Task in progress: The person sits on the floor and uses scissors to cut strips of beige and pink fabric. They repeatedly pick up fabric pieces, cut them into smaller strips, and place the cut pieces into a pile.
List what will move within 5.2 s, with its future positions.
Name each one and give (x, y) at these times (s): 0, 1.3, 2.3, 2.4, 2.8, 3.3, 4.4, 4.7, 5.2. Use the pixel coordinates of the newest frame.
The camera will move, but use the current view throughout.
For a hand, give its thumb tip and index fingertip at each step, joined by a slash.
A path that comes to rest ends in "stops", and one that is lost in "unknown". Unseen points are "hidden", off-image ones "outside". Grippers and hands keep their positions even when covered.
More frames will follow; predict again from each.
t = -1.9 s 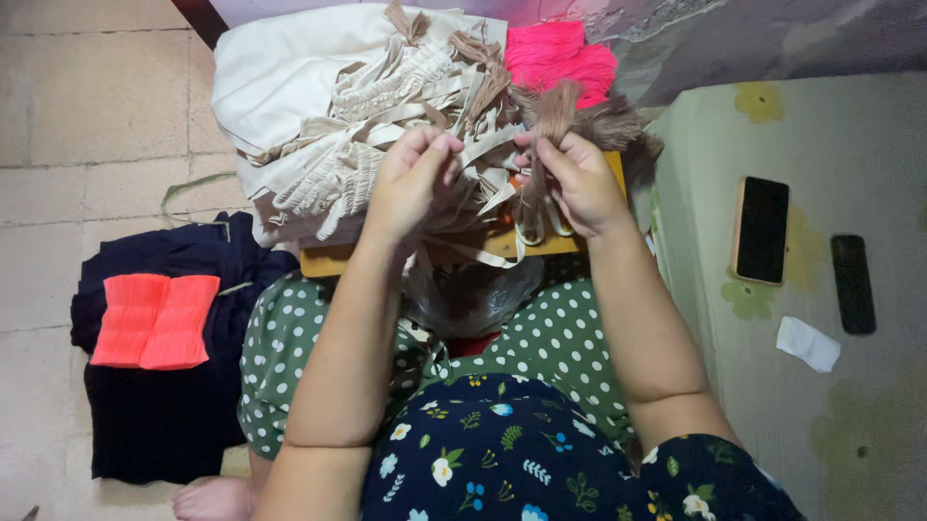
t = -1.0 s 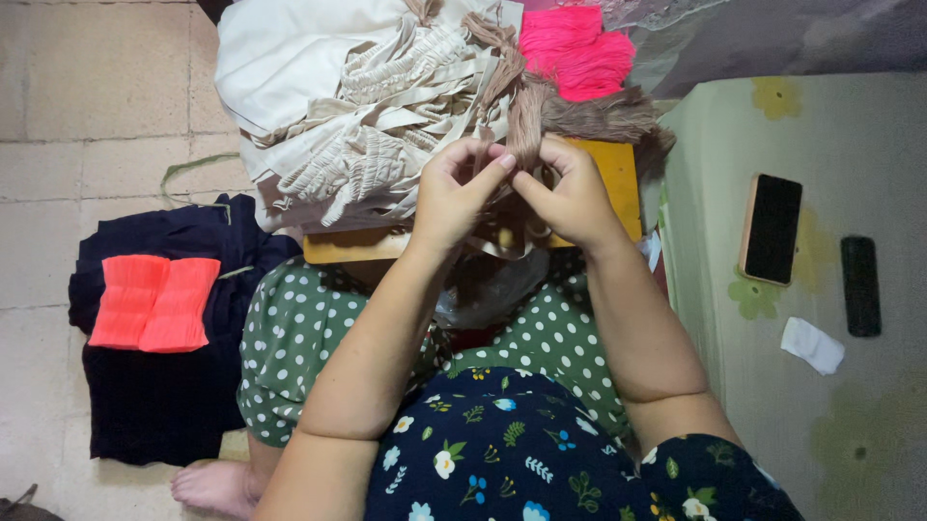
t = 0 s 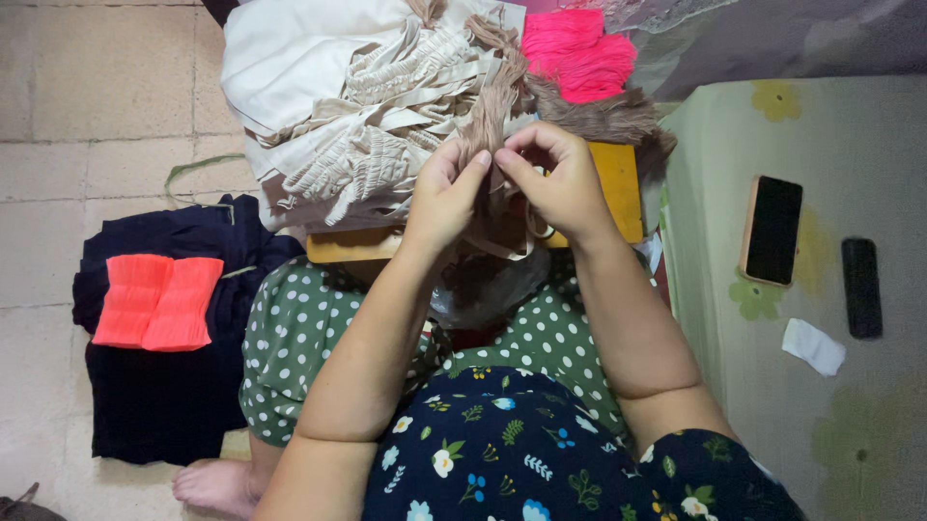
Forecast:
brown thread bundle: (487, 133) (399, 129) (437, 136) (453, 132) (477, 137) (482, 139) (450, 147) (391, 138) (372, 126)
left hand: (494, 150)/(493, 152) (415, 139)/(420, 116) (435, 141)/(444, 134) (446, 146)/(459, 135) (486, 162)/(486, 153) (487, 163)/(492, 142) (455, 152)/(422, 103) (403, 136)/(405, 106) (386, 129)/(400, 138)
right hand: (501, 151)/(502, 149) (583, 111)/(583, 115) (564, 135)/(565, 126) (554, 136)/(550, 127) (485, 162)/(484, 160) (494, 156)/(493, 167) (528, 144)/(518, 133) (588, 115)/(585, 126) (577, 146)/(572, 136)

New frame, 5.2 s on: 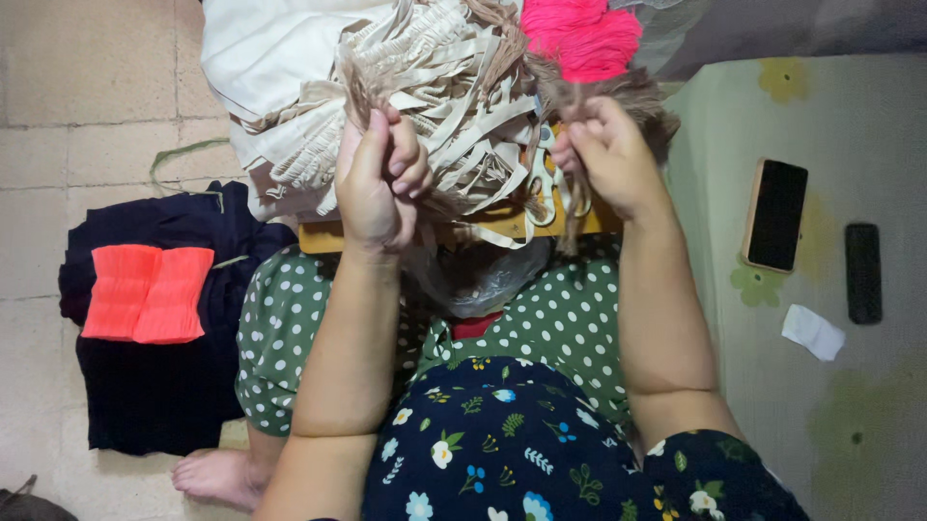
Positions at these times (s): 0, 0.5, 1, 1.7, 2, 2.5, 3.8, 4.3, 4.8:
brown thread bundle: (362, 109) (432, 105) (472, 179) (582, 111) (563, 112) (567, 103) (558, 117) (549, 114) (545, 100)
left hand: (377, 112)/(391, 122) (450, 112)/(464, 111) (361, 88)/(398, 111) (350, 101)/(384, 98) (354, 103)/(388, 101) (352, 102)/(386, 102) (348, 101)/(385, 102) (361, 107)/(394, 108) (468, 131)/(481, 123)
right hand: (578, 129)/(572, 118) (470, 210)/(476, 127) (505, 186)/(505, 200) (588, 135)/(599, 114) (563, 128)/(566, 101) (582, 107)/(597, 95) (550, 144)/(540, 133) (555, 96)/(552, 89) (573, 36)/(565, 28)

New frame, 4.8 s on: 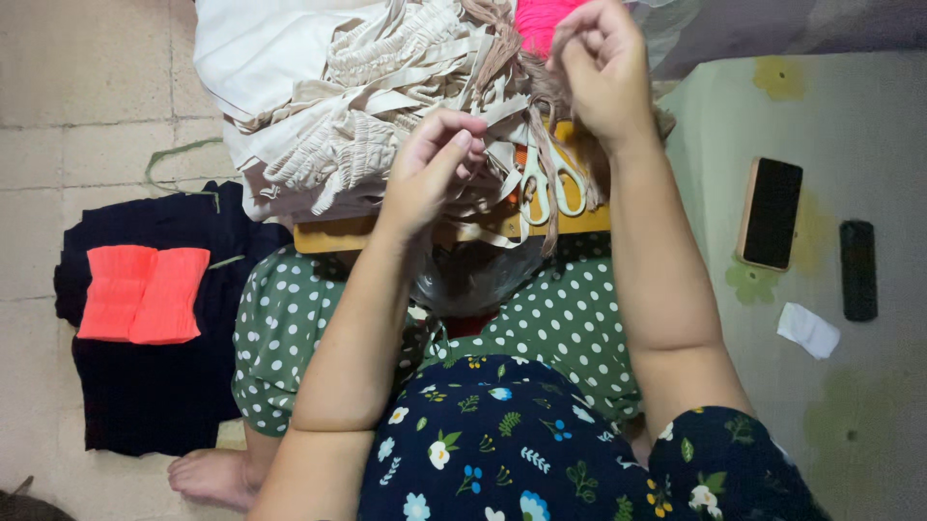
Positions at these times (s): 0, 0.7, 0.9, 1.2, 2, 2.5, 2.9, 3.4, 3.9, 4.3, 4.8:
brown thread bundle: (542, 101) (494, 115) (487, 121) (486, 124) (475, 120) (474, 120) (459, 112) (464, 108) (414, 105) (354, 93) (374, 97)
left hand: (465, 132)/(478, 124) (473, 148)/(484, 170) (479, 140)/(492, 121) (483, 134)/(489, 151) (470, 132)/(480, 134) (465, 132)/(475, 139) (451, 127)/(461, 136) (459, 125)/(470, 134) (414, 117)/(425, 129) (352, 106)/(366, 123) (376, 116)/(386, 133)
right hand: (569, 37)/(561, 30) (509, 85)/(506, 72) (501, 95)/(482, 97) (503, 96)/(482, 99) (482, 126)/(487, 130) (486, 120)/(486, 136) (482, 123)/(481, 140) (491, 116)/(477, 135) (548, 100)/(543, 108) (619, 91)/(621, 102) (463, 91)/(467, 102)

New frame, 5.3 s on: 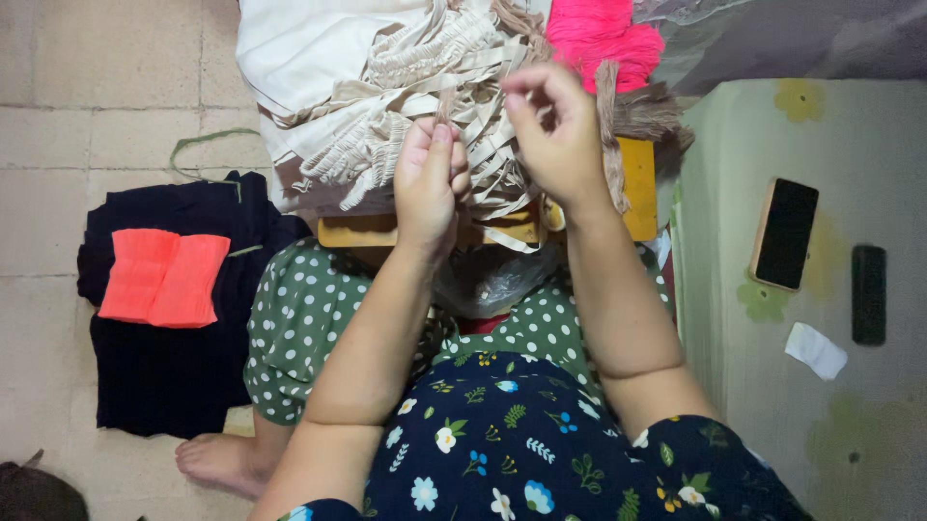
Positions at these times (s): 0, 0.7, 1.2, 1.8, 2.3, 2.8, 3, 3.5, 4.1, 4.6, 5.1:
brown thread bundle: (446, 110) (481, 126) (484, 126) (479, 131) (427, 125) (388, 114) (403, 115) (457, 180) (522, 159) (525, 181) (542, 172)
left hand: (443, 124)/(453, 138) (474, 143)/(479, 155) (476, 145)/(481, 156) (480, 144)/(481, 146) (439, 136)/(447, 133) (401, 124)/(406, 132) (416, 128)/(423, 133) (421, 129)/(509, 127) (507, 189)/(522, 208) (538, 195)/(548, 219) (521, 191)/(532, 214)
right hand: (511, 96)/(501, 83) (488, 138)/(489, 138) (494, 137)/(494, 145) (498, 146)/(498, 150) (568, 114)/(566, 120) (571, 123)/(574, 132) (460, 96)/(463, 106) (458, 192)/(439, 146) (552, 119)/(530, 110) (535, 181)/(516, 153) (572, 177)/(554, 129)

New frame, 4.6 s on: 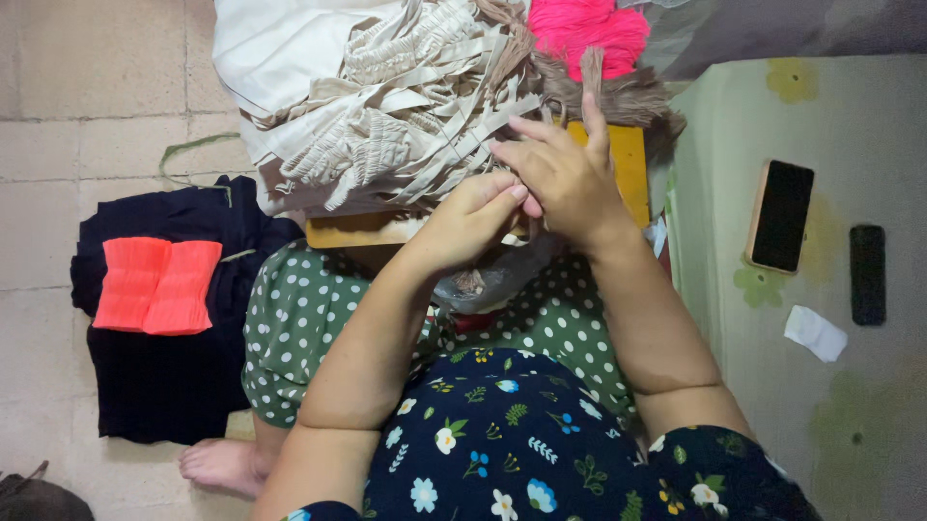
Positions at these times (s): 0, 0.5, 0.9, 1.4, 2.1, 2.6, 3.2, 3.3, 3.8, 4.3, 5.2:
brown thread bundle: (510, 174) (528, 164) (526, 171) (496, 168) (511, 150) (497, 162) (501, 163) (508, 168) (551, 163) (600, 143) (542, 134)
cream fabric strap: (510, 113) (510, 113) (510, 113) (510, 113) (510, 113) (510, 113) (510, 113) (510, 113) (510, 113) (501, 118) (486, 128)
left hand: (523, 188)/(535, 212) (506, 184)/(518, 207) (497, 186)/(515, 207) (490, 179)/(507, 196) (497, 186)/(500, 135) (494, 178)/(521, 163) (496, 175)/(510, 178) (504, 178)/(514, 181) (546, 179)/(539, 179) (529, 102)/(525, 105) (473, 118)/(467, 114)
right hand: (520, 173)/(500, 146) (558, 168)/(538, 120) (555, 163)/(531, 135) (487, 188)/(491, 149) (515, 147)/(516, 144) (492, 153)/(489, 143) (525, 162)/(517, 135) (522, 162)/(516, 138) (557, 158)/(557, 151) (636, 134)/(631, 130) (563, 126)/(562, 122)

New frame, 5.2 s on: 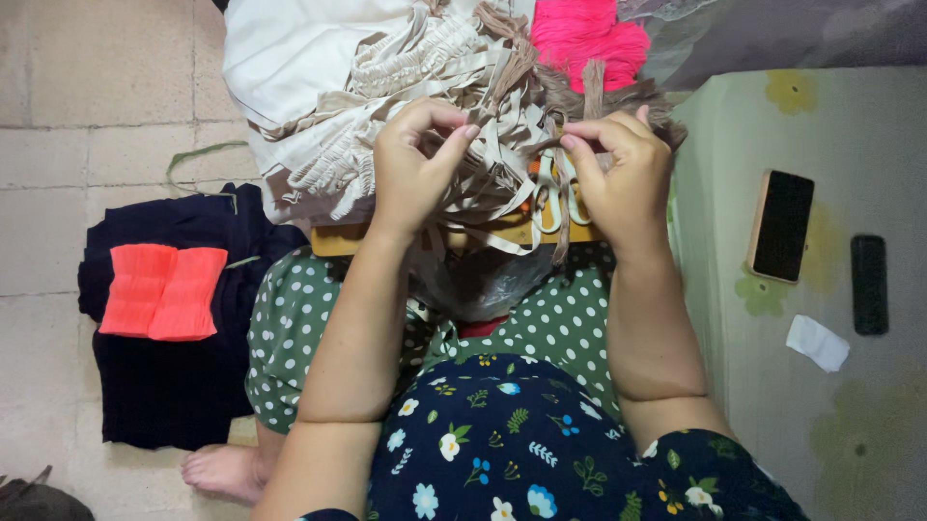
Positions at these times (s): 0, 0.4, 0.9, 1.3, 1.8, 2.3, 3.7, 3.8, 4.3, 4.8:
brown thread bundle: (545, 143) (565, 142) (509, 116) (508, 116) (517, 112) (515, 105) (514, 97) (520, 98) (525, 103) hidden
cream fabric strap: (490, 137) (510, 130) (504, 125) (505, 123) (513, 119) (517, 114) (517, 113) (523, 114) (532, 124) (413, 116)
left hand: (477, 127)/(471, 124) (505, 118)/(508, 117) (504, 118)/(498, 120) (508, 117)/(495, 118) (512, 113)/(508, 112) (514, 120)/(515, 111) (506, 83)/(506, 111) (514, 88)/(515, 109) (525, 109)/(519, 115) (526, 129)/(526, 120)
right hand: (566, 135)/(565, 132) (587, 135)/(586, 132) (511, 108)/(507, 102) (536, 90)/(501, 107) (524, 112)/(521, 97) (521, 107)/(526, 97) (534, 93)/(517, 91) (532, 89)/(522, 88) (540, 92)/(529, 89) (429, 111)/(447, 106)

